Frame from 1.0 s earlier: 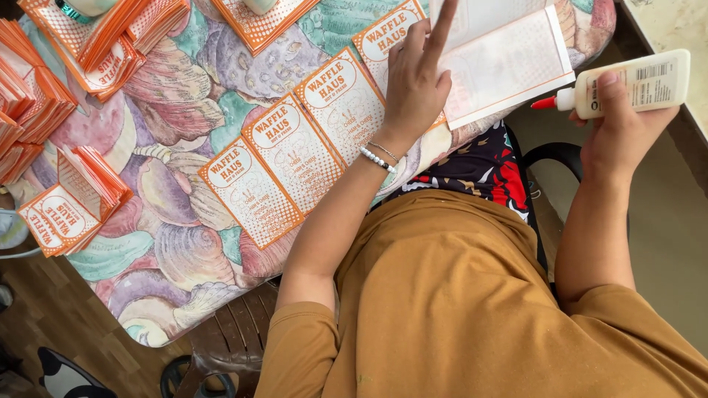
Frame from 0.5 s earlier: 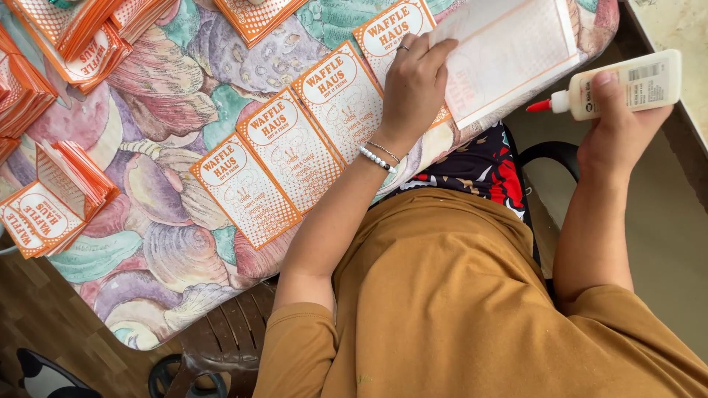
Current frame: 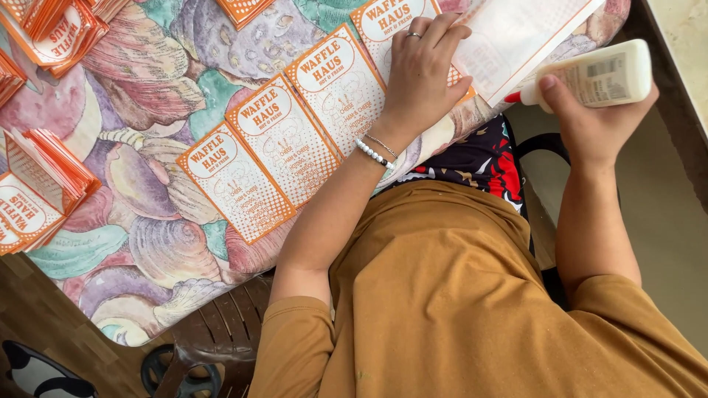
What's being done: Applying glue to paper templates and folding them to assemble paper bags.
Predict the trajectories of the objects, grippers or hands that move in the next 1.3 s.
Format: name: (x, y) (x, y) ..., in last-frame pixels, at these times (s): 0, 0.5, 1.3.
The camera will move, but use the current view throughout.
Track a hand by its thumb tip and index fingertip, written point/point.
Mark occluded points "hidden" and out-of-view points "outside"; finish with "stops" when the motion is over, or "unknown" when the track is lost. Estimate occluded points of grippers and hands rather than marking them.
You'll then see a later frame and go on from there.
white glue bottle with red tip: (590, 77) (570, 86) (571, 83)
left hand: (465, 78)/(467, 40) (488, 101)/(472, 44) (490, 100)/(469, 45)
right hand: (549, 77)/(611, 73) (531, 88)/(589, 73) (534, 85)/(603, 80)

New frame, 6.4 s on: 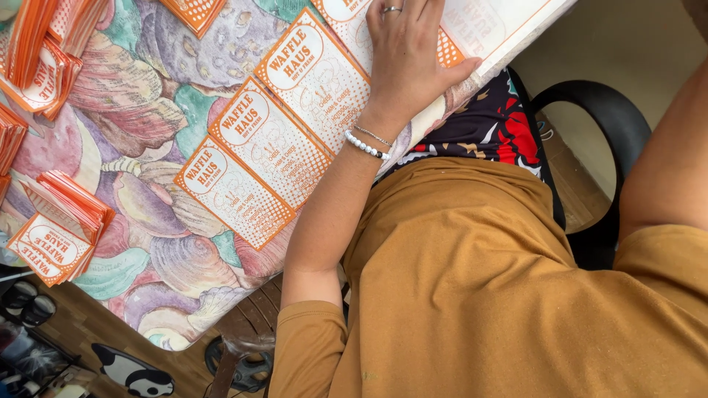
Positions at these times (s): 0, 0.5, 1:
unfolded white and orange paper bag template: (498, 28) (499, 13) outside
left hand: (479, 65)/(449, 0) (473, 39)/outside (349, 16)/(353, 2)

